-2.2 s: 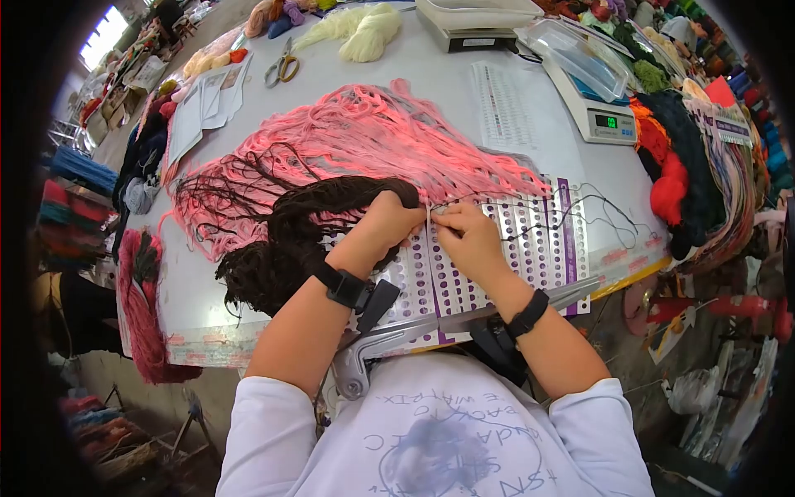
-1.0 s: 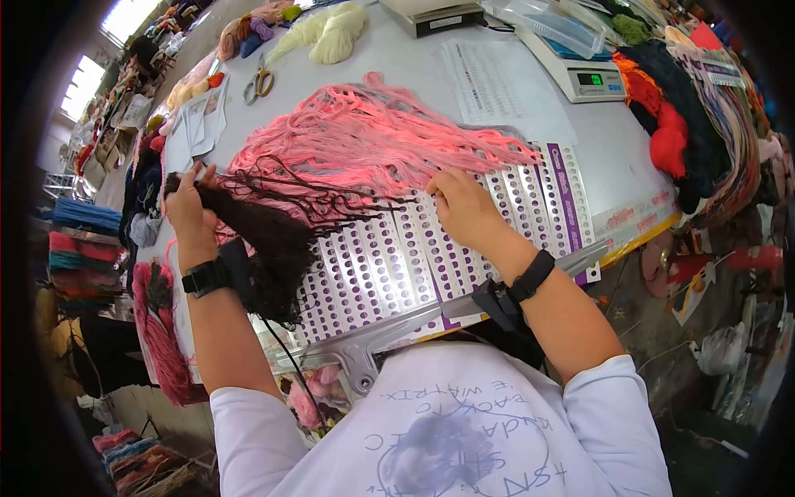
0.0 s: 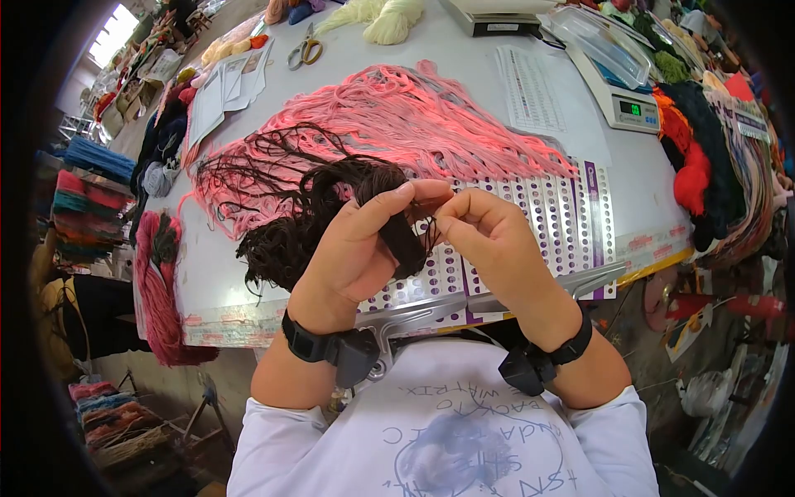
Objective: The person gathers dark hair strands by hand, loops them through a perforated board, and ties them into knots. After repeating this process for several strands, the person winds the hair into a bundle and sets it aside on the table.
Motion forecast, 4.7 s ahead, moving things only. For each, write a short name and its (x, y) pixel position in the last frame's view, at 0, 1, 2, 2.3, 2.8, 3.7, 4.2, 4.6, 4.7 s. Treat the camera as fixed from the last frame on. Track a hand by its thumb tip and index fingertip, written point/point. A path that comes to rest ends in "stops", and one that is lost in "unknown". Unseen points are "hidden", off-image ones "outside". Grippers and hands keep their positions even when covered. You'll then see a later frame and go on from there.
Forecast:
dark brown bundle of strands: (330, 203) (342, 196) (353, 190) (350, 191) (354, 178) (343, 192) (367, 187) (375, 211) (368, 214)
single dark brown strand: (430, 232) (462, 251) (594, 205) (588, 206) (573, 199) (424, 170) hidden hidden hidden
single dark brown strand: hidden hidden hidden hidden hidden hidden hidden (462, 239) (480, 234)
left hand: (399, 183)/(442, 185) (340, 169)/(367, 167) (471, 190)/(462, 204) (469, 187)/(462, 198) (427, 144)/(431, 144) (335, 115)/(343, 106) (447, 185)/(478, 179) (369, 159)/(392, 165) (324, 146)/(334, 154)
right hand: (443, 224)/(437, 229) (588, 194)/(570, 189) (486, 189)/(487, 188) (494, 200)/(489, 189) (499, 184)/(501, 183) (489, 187)/(488, 180) (454, 211)/(449, 210) (522, 190)/(516, 198) (580, 185)/(580, 196)

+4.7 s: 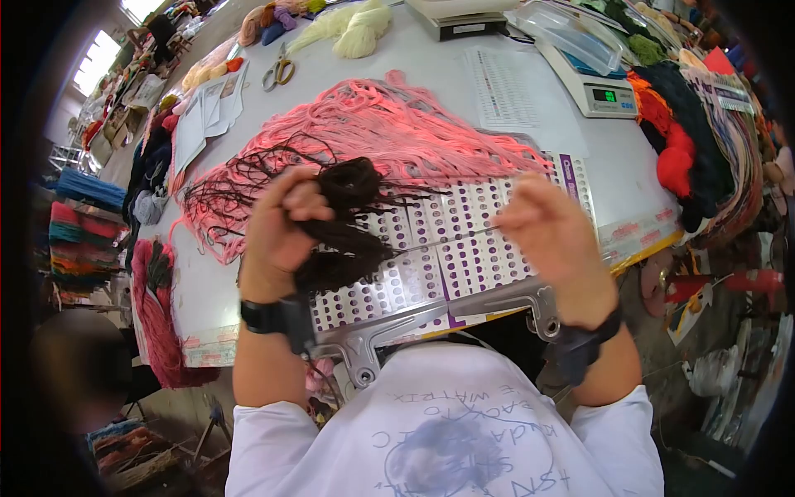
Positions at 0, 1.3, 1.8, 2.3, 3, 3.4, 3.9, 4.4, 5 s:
dark brown bundle of strands: (338, 230) (341, 193) (332, 186) (372, 196) (348, 195) (341, 198) (322, 215) (345, 189) (350, 189)
single dark brown strand: (445, 240) (578, 181) (560, 213) (467, 186) hidden hidden hidden hidden hidden
single dark brown strand: hidden hidden hidden hidden hidden (420, 219) (503, 240) (616, 213) (596, 217)
left hand: (292, 169)/(300, 175) (460, 192)/(455, 201) (400, 151)/(405, 151) (374, 151)/(366, 156) (412, 186)/(449, 182) (409, 195)/(447, 188) (247, 165)/(265, 150) (455, 181)/(457, 190) (478, 191)/(470, 203)
right hand: (544, 180)/(543, 192) (479, 202)/(474, 192) (485, 190)/(488, 192) (486, 191)/(485, 183) (427, 220)/(423, 218) (430, 229)/(428, 229) (667, 178)/(675, 201) (524, 174)/(520, 178) (494, 199)/(490, 194)

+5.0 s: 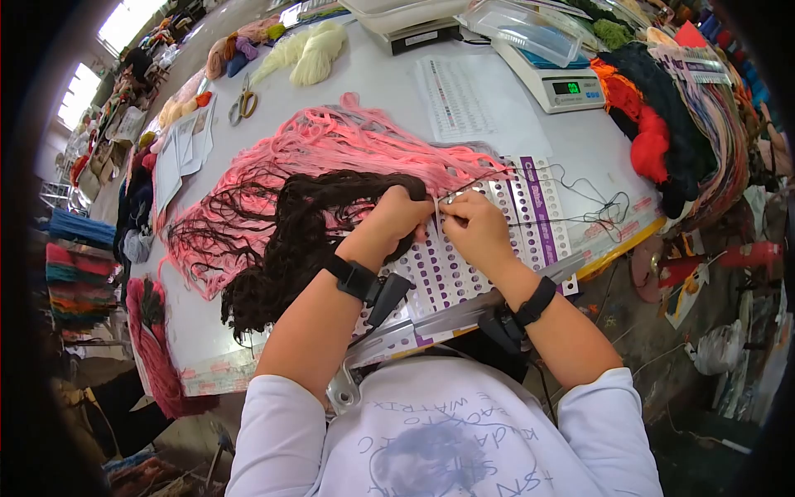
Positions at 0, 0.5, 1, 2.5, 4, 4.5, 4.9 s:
dark brown bundle of strands: (307, 221) (304, 227) (310, 214) (283, 249) (268, 247) (269, 244) (269, 253)
single dark brown strand: (559, 220) (528, 207) (443, 199) hidden hidden hidden hidden
single dark brown strand: hidden hidden hidden (372, 283) (367, 251) (370, 255) (494, 232)
left hand: (433, 208)/(426, 221) (344, 172)/(349, 172) (374, 181)/(370, 192) (336, 241)/(382, 226) (337, 219)/(370, 206) (349, 227)/(368, 198) (179, 219)/(184, 195)
right hand: (449, 215)/(445, 210) (460, 202)/(461, 198) (457, 204)/(457, 197) (384, 270)/(377, 269) (363, 250)/(351, 239) (384, 235)/(380, 236) (695, 177)/(702, 196)

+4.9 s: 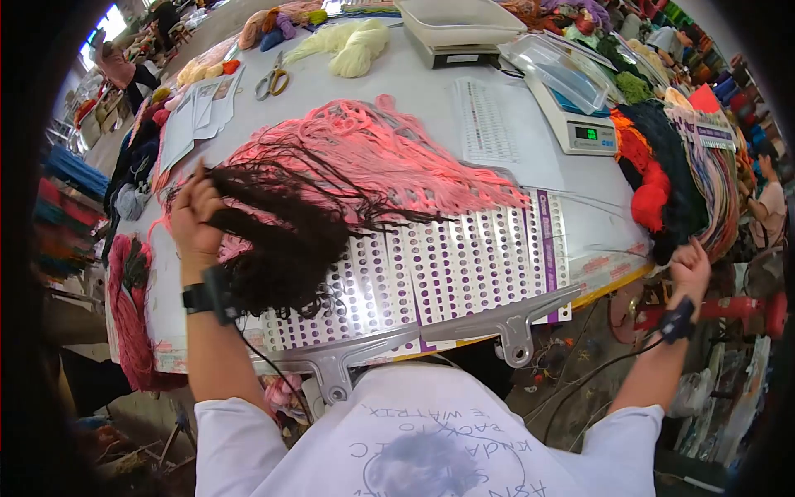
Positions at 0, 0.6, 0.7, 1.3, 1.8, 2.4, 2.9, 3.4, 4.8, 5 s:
dark brown bundle of strands: (283, 236) (333, 219) (333, 217) (338, 218) (351, 208) (300, 220) (352, 221) (340, 225) (350, 210) (303, 232)
single dark brown strand: (497, 255) (585, 221) (586, 220) (568, 230) (580, 235) (405, 199) hidden hidden hidden hidden
single dark brown strand: hidden hidden hidden hidden hidden hidden hidden (428, 255) (464, 256) (509, 262)
left hand: (195, 179)/(205, 156) (465, 218)/(467, 227) (466, 218)/(465, 228) (443, 190)/(442, 201) (476, 219)/(475, 208) (294, 127)/(296, 122) (431, 219)/(466, 219) (420, 230)/(457, 226) (359, 196)/(385, 208) (233, 155)/(246, 144)
right hand: (688, 230)/(692, 248) (478, 217)/(478, 217) (478, 217)/(479, 217) (490, 228)/(486, 215) (492, 217)/(495, 212) (489, 221)/(485, 213) (440, 249)/(433, 249) (437, 256)/(433, 257) (569, 210)/(578, 228) (701, 251)/(703, 265)

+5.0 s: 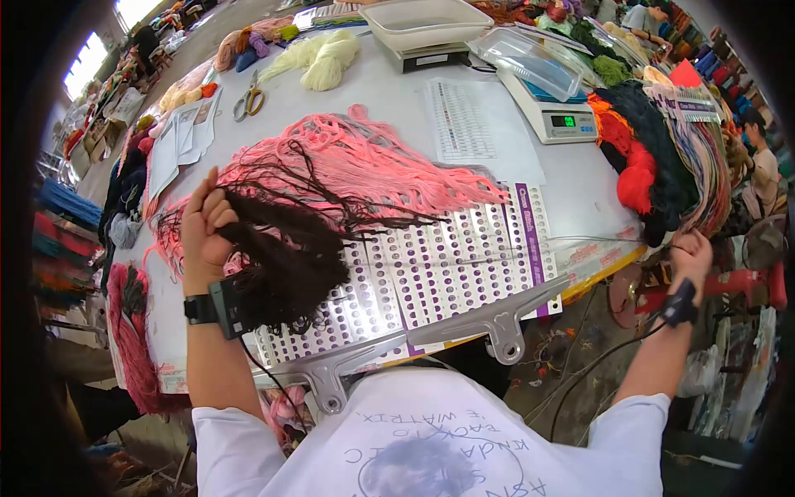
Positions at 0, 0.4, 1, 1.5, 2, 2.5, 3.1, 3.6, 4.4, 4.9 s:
dark brown bundle of strands: (283, 248) (337, 221) (347, 219) (353, 217) (364, 213) (377, 232) (345, 222) (329, 239) (318, 241) (320, 235)
single dark brown strand: (497, 258) (578, 228) (567, 216) (558, 226) (555, 226) (472, 213) hidden hidden hidden hidden
left hand: (210, 180)/(221, 169) (452, 220)/(457, 227) (462, 215)/(453, 230) (403, 166)/(405, 169) (436, 174)/(438, 175) (398, 174)/(389, 175) (385, 201)/(421, 201) (386, 235)/(431, 228) (368, 235)/(415, 229) (391, 261)/(407, 219)
right hand: (693, 228)/(697, 243) (504, 200)/(499, 201) (479, 224)/(474, 217) (489, 213)/(492, 213) (485, 211)/(488, 207) (481, 214)/(483, 211) (423, 238)/(420, 230) (403, 266)/(399, 265) (405, 270)/(401, 269) (419, 262)/(414, 262)

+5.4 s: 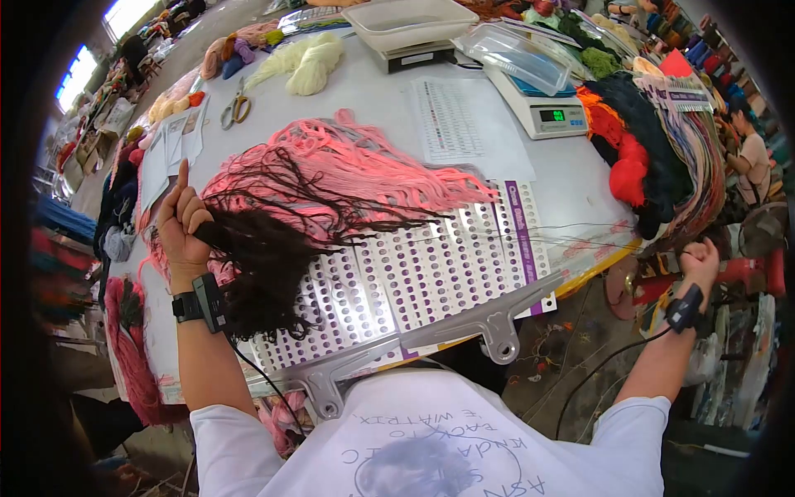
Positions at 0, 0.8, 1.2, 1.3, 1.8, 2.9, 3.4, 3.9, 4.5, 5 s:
dark brown bundle of strands: (261, 258) (344, 216) (345, 219) (345, 219) (367, 211) (351, 240) (328, 250) (319, 250) (346, 213) (368, 206)
single dark brown strand: (509, 240) (568, 213) (565, 217) (561, 213) (559, 221) hidden hidden hidden hidden hidden
single dark brown strand: hidden hidden hidden hidden hidden hidden (401, 250) (478, 252) (580, 224) (578, 226)
left hand: (180, 187)/(192, 156) (466, 215)/(460, 227) (466, 213)/(461, 224) (454, 197)/(450, 205) (458, 191)/(459, 186) (415, 203)/(451, 199) (386, 226)/(433, 218) (258, 187)/(285, 172) (475, 209)/(482, 214) (485, 209)/(481, 216)
right hand: (700, 229)/(702, 241) (480, 214)/(480, 211) (486, 221)/(481, 213) (490, 221)/(484, 212) (490, 209)/(492, 204) (430, 238)/(424, 238) (413, 265)/(413, 262) (618, 203)/(624, 223) (501, 202)/(499, 204) (499, 212)/(496, 208)

